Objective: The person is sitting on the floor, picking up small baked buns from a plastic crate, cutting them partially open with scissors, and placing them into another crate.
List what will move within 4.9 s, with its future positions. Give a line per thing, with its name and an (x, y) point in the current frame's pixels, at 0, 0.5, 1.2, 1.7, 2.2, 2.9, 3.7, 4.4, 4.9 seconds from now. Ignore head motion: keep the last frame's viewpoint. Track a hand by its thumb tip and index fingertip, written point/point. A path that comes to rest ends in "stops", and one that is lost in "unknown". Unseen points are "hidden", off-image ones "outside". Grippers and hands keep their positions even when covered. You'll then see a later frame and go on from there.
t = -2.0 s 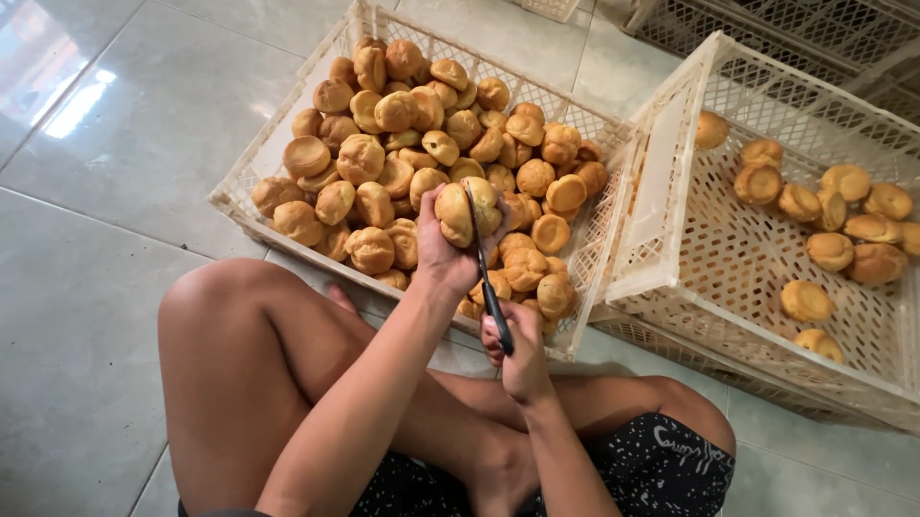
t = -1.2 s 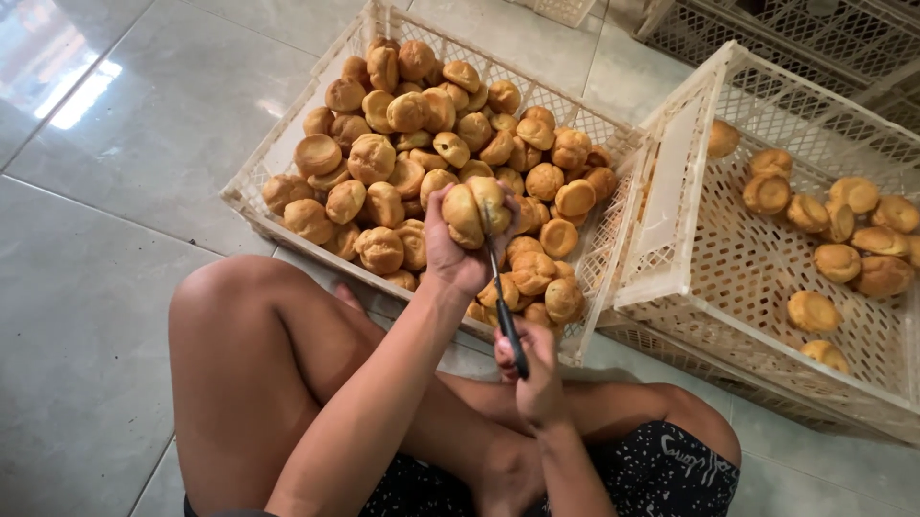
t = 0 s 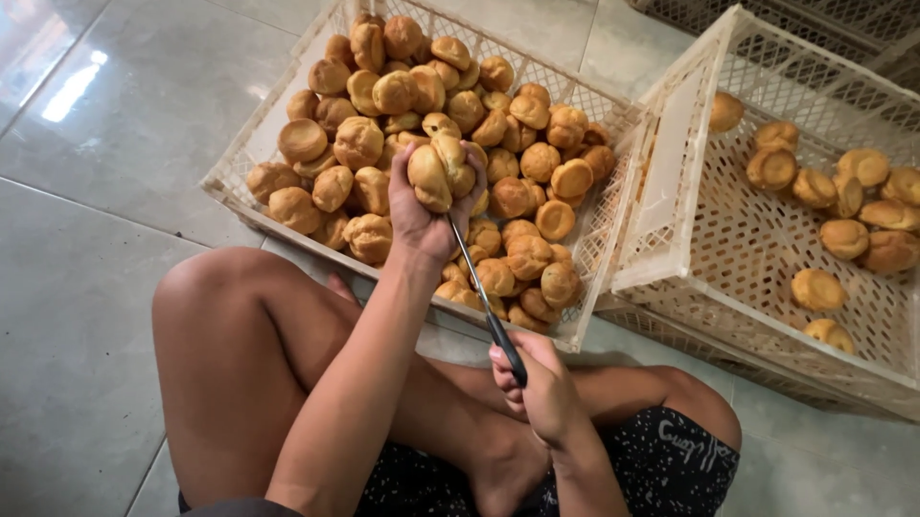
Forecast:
black-handled scissors: (484, 299) (467, 258) (468, 256) (547, 319) (631, 305) (610, 285) (579, 331) (624, 290) (507, 328)
handful of golden buns: (440, 171) (453, 174) (462, 181) (569, 118) hidden hidden hidden hidden hidden
handful of golden buns: hidden hidden hidden hidden hidden (568, 229) (486, 297) (509, 283) (443, 218)
left hand: (411, 143)/(445, 136) (429, 140)/(453, 144) (436, 150)/(458, 148) (529, 96)/(558, 88) (544, 228)/(566, 195) (556, 250)/(573, 231) (454, 228)/(468, 271) (509, 237)/(525, 234) (438, 181)/(450, 179)
right hand: (500, 349)/(498, 359) (464, 303)/(469, 321) (458, 300)/(461, 323) (546, 382)/(530, 372) (618, 364)/(592, 345) (577, 315)/(598, 320) (502, 327)/(538, 356) (554, 313)/(568, 319) (514, 386)/(509, 379)

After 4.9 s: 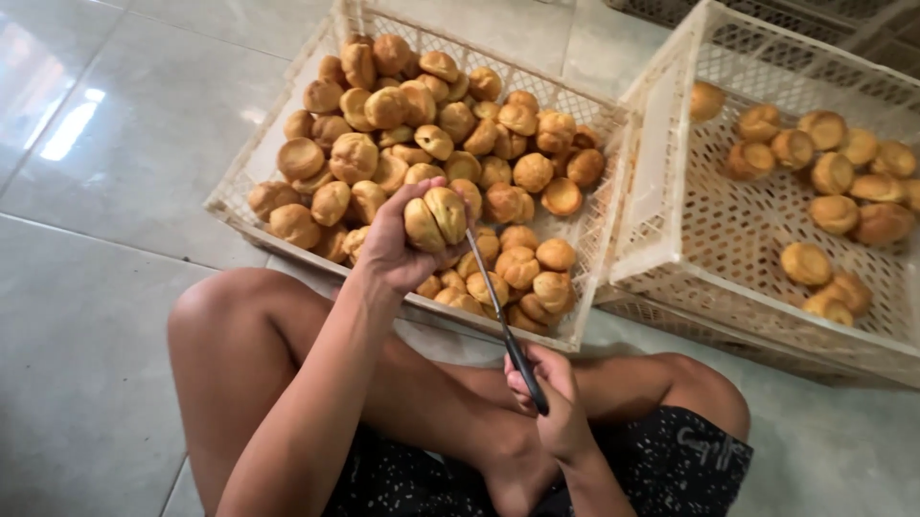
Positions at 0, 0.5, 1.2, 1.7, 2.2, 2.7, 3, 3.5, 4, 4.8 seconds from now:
black-handled scissors: (503, 322) (485, 319) (487, 301) (482, 301) (485, 299) (484, 319) (475, 316) (482, 318) (477, 317) (481, 304)
handful of golden buns: (434, 218) (420, 210) (455, 235) (444, 222) (459, 237) (420, 205) (410, 203) (409, 206) (410, 209) (459, 239)
left hand: (427, 183)/(438, 180) (411, 173)/(423, 168) (449, 197)/(466, 197) (424, 177)/(441, 177) (451, 194)/(468, 204) (410, 173)/(430, 168) (398, 162)/(418, 167) (398, 166)/(419, 175) (402, 174)/(423, 178) (455, 209)/(471, 214)
right hand: (513, 377)/(508, 371) (497, 369)/(494, 371) (491, 350)/(494, 355) (483, 350)/(486, 356) (487, 348)/(490, 353) (492, 367)/(492, 370) (481, 362)/(489, 372) (489, 360)/(501, 371) (486, 362)/(498, 375) (484, 343)/(488, 345)

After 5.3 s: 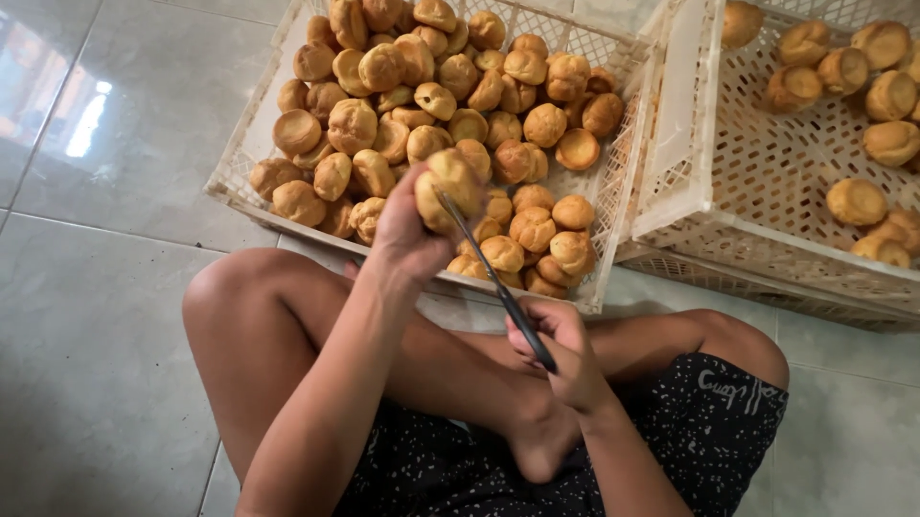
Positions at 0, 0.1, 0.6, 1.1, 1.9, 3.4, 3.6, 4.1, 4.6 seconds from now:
black-handled scissors: (499, 284) (529, 287) (609, 267) (583, 258) (603, 253) (589, 240) (574, 225) (492, 300) (481, 285)
handful of golden buns: (447, 191) (432, 188) (765, 17) hidden hidden hidden hidden hidden hidden
handful of three golden buns: hidden hidden hidden hidden hidden (509, 217) (524, 222) (427, 164) (415, 163)
left hand: (431, 155)/(452, 163) (413, 148)/(439, 159) (680, 25)/outside (458, 248)/(468, 201) (476, 243)/(457, 210) (490, 207)/(520, 189) (501, 192)/(536, 186) (394, 154)/(420, 133) (380, 151)/(420, 126)
right hand: (504, 329)/(514, 341) (523, 329)/(528, 335) (598, 321)/(586, 303) (563, 301)/(566, 303) (576, 296)/(577, 298) (527, 259)/(552, 262) (521, 253)/(552, 232) (509, 347)/(499, 352) (494, 334)/(488, 338)

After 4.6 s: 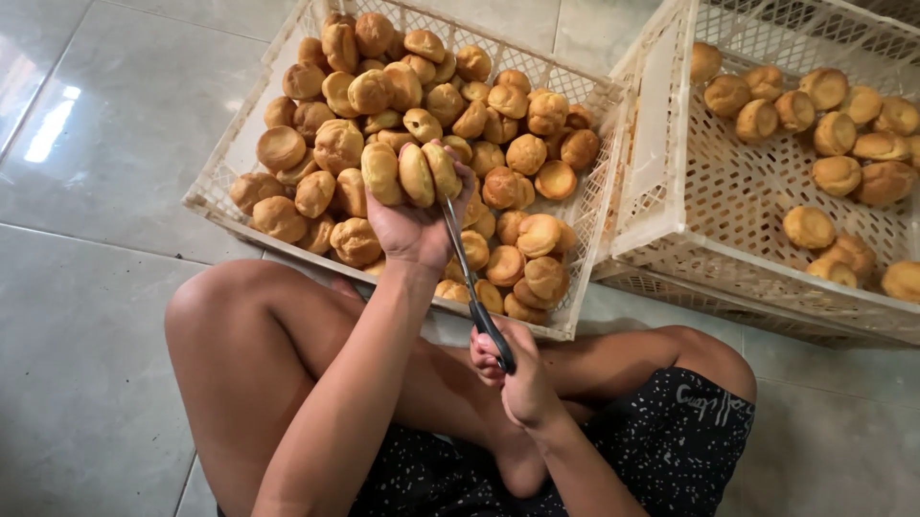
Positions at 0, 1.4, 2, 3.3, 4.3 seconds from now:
black-handled scissors: (471, 292) (485, 282) (487, 267) (459, 270) (461, 260)
handful of three golden buns: (411, 172) (427, 185) (453, 203) (387, 156) (437, 180)
left hand: (378, 159)/(418, 137) (396, 172)/(422, 165) (428, 185)/(450, 180) (341, 150)/(386, 132) (402, 164)/(450, 159)
right hand: (483, 338)/(477, 343) (496, 324)/(489, 334) (487, 305)/(494, 322) (475, 301)/(480, 326) (443, 307)/(448, 312)

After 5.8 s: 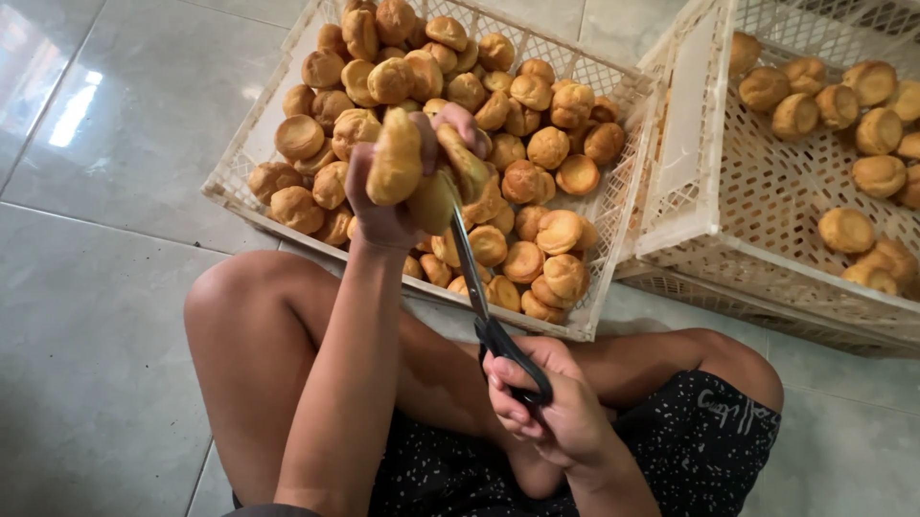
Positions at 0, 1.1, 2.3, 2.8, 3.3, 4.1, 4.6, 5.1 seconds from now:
black-handled scissors: (482, 312) (475, 279) (476, 254) (490, 250) (494, 249) (528, 284) (535, 290) (548, 297)
handful of three golden buns: (425, 168) (460, 157) (473, 172) (487, 182) (491, 186) (483, 182) (481, 193) (473, 211)
left hand: (387, 144)/(423, 166) (410, 133)/(460, 137) (436, 152)/(473, 154) (454, 155)/(492, 158) (466, 153)/(499, 163) (484, 158)/(499, 163) (489, 176)/(499, 176) (493, 203)/(484, 206)
right hand: (502, 364)/(499, 379) (477, 315)/(482, 337) (469, 291)/(480, 314) (491, 288)/(494, 307) (493, 288)/(501, 315) (535, 337)/(528, 340) (545, 344)/(532, 341) (565, 350)/(561, 361)

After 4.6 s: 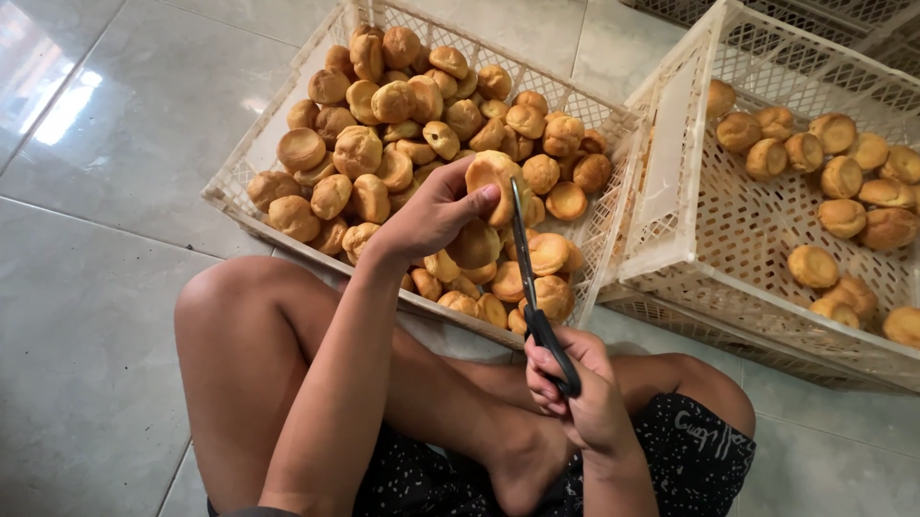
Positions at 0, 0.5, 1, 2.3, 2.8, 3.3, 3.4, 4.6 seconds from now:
black-handled scissors: (532, 302) (543, 310) (589, 311) (602, 323) (563, 275) (604, 274) (598, 266) (582, 281)
handful of three golden buns: (486, 208) (478, 224) (461, 188) hidden hidden hidden hidden hidden
stack of golden buns: hidden hidden hidden hidden (502, 265) (544, 273) (543, 275) (511, 256)
single golden bun: hidden hidden hidden (457, 242) (461, 213) (465, 220) (465, 205) hidden
left hand: (495, 193)/(503, 194) (498, 217)/(488, 220) (460, 166)/(478, 170) (452, 274)/(461, 225) (476, 212)/(475, 204) (459, 207)/(503, 212) (475, 204)/(513, 225) (508, 225)/(523, 217)
right hand: (539, 354)/(527, 350) (558, 360)/(553, 371) (611, 367)/(585, 365) (593, 360)/(585, 346) (503, 290)/(528, 301) (548, 280)/(563, 294) (551, 284)/(564, 298) (549, 314)/(559, 320)

